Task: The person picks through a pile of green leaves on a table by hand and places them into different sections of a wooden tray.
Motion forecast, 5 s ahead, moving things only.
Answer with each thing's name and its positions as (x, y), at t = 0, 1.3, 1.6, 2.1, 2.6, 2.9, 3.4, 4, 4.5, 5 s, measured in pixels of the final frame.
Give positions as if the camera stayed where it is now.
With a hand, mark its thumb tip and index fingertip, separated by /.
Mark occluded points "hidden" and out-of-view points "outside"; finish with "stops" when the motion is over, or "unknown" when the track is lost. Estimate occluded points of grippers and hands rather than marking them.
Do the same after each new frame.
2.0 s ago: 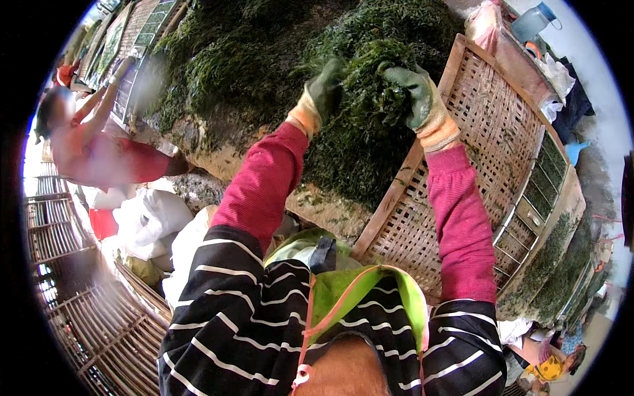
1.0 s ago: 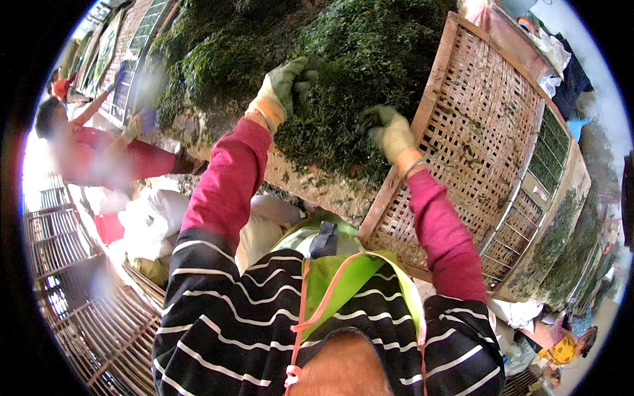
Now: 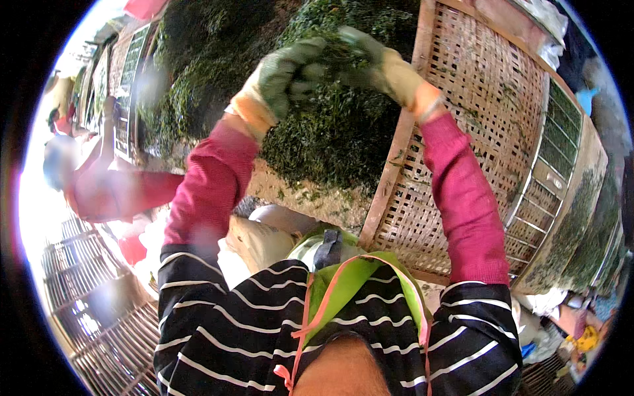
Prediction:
bunch of green leaves: (334, 64) (394, 78) (480, 144) (520, 244) (537, 192) (529, 194) (521, 187) (524, 185) (532, 192) (534, 193)
left hand: (313, 44)/(323, 44) (402, 52)/(422, 66) (485, 123)/(490, 117) (532, 249)/(518, 253) (532, 182)/(525, 184) (533, 194)/(527, 196) (516, 183)/(515, 172) (519, 204)/(531, 188) (516, 199)/(528, 184) (520, 201)/(528, 182)
right hand: (353, 67)/(344, 39) (423, 104)/(425, 84) (477, 173)/(469, 169) (521, 232)/(519, 214) (587, 215)/(584, 212) (533, 202)/(536, 198) (538, 195)/(539, 191) (528, 191)/(527, 193) (574, 242)/(583, 236) (609, 253)/(611, 246)

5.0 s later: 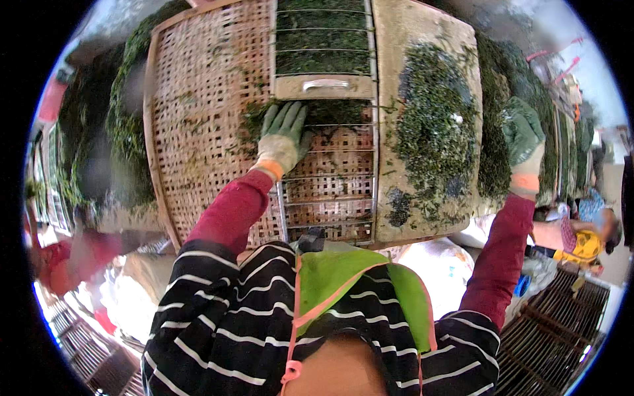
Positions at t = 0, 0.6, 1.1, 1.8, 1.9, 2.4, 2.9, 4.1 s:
bunch of green leaves: (319, 113) (299, 114) (313, 116) (312, 114) (314, 112) (300, 116) (299, 117) (308, 114)
left hand: (307, 133)/(303, 108) (252, 165)/(246, 143) (308, 139)/(306, 113) (300, 136)/(300, 112) (301, 134)/(302, 112) (369, 138)/(371, 116) (347, 141)/(345, 117) (315, 141)/(312, 117)
right hand: (516, 111)/(515, 100) (362, 109)/(368, 85) (369, 132)/(359, 109) (390, 100)/(388, 91) (436, 91)/(437, 82) (454, 148)/(454, 134) (453, 102)/(457, 83) (366, 108)/(377, 77)

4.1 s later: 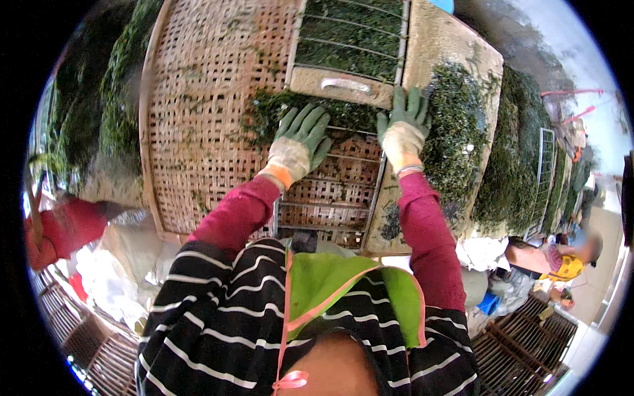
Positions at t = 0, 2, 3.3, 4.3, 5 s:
bunch of green leaves: (322, 111) (311, 108) (296, 105) (312, 110) (324, 116)
left hand: (324, 140)/(326, 115) (344, 140)/(354, 113) (344, 148)/(349, 123) (273, 164)/(272, 137) (275, 118)/(274, 95)
right hand: (383, 116)/(401, 87) (366, 137)/(362, 119) (338, 114)/(339, 106) (313, 119)/(299, 100) (290, 138)/(286, 116)

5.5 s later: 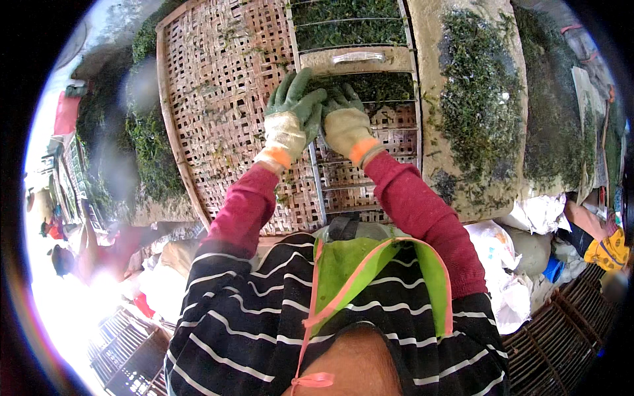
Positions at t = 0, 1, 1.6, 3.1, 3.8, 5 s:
left hand: (316, 106)/(322, 92) (337, 86)/(336, 69) (308, 89)/(290, 69) (323, 151)/(301, 126) (330, 142)/(300, 116) (327, 132)/(297, 110)
right hand: (330, 129)/(326, 114) (331, 134)/(336, 129) (332, 114)/(321, 91) (377, 106)/(367, 102) (332, 97)/(324, 86) (327, 86)/(319, 79)

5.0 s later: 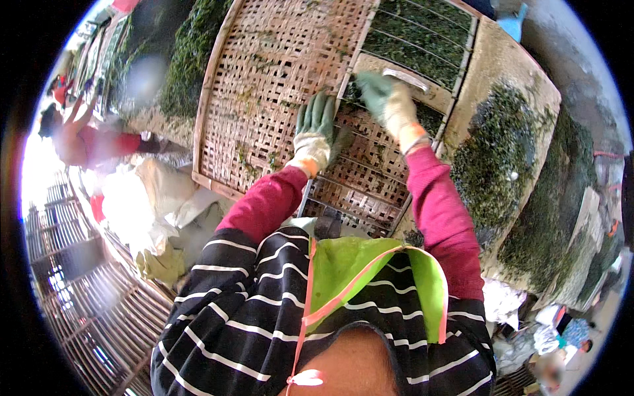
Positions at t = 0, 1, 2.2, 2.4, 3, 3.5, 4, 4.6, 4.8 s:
wooden press block with metal handle: (406, 81) (384, 106) stops
bunch of green leaves: hidden hidden hidden hidden hidden (165, 9) (188, 33) (142, 36) (158, 41)
left hand: (346, 128)/(332, 96) (365, 121)/(371, 79) (297, 102)/(300, 91) (224, 84)/(220, 77) (197, 120)/(189, 111) (196, 119)/(188, 110) (154, 43)/(167, 42) (130, 29)/(136, 27) (154, 84)/(161, 86)
right hand: (368, 89)/(365, 80) (404, 89)/(405, 78) (361, 119)/(366, 108) (359, 105)/(360, 104) (208, 69)/(193, 58) (162, 9)/outside (208, 5)/(212, 14) (196, 74)/(181, 61) (199, 95)/(182, 97)

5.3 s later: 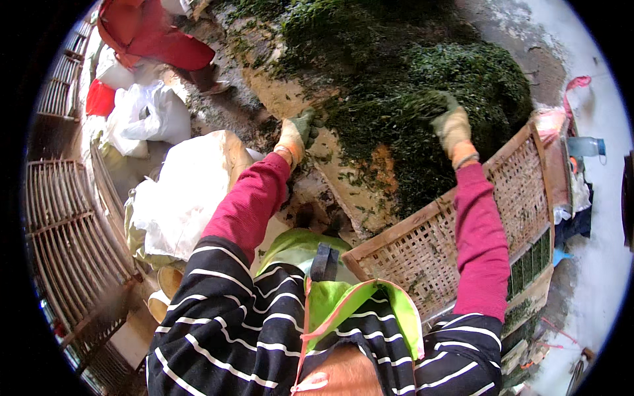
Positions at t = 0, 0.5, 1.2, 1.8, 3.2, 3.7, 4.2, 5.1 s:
bunch of green leaves: (421, 111) (448, 125) (465, 117) (558, 56) (496, 228) (472, 319) (468, 286) (470, 282)
left hand: (308, 109)/(317, 113) (397, 64)/(403, 66) (477, 99)/(478, 109) unknown
right hand: (426, 115)/(430, 98) (479, 127)/(471, 118) (487, 109)/(478, 97) (428, 138)/(424, 125) (472, 269)/(470, 257) (484, 328)/(486, 322) (504, 332)/(505, 330) (471, 301)/(470, 301)

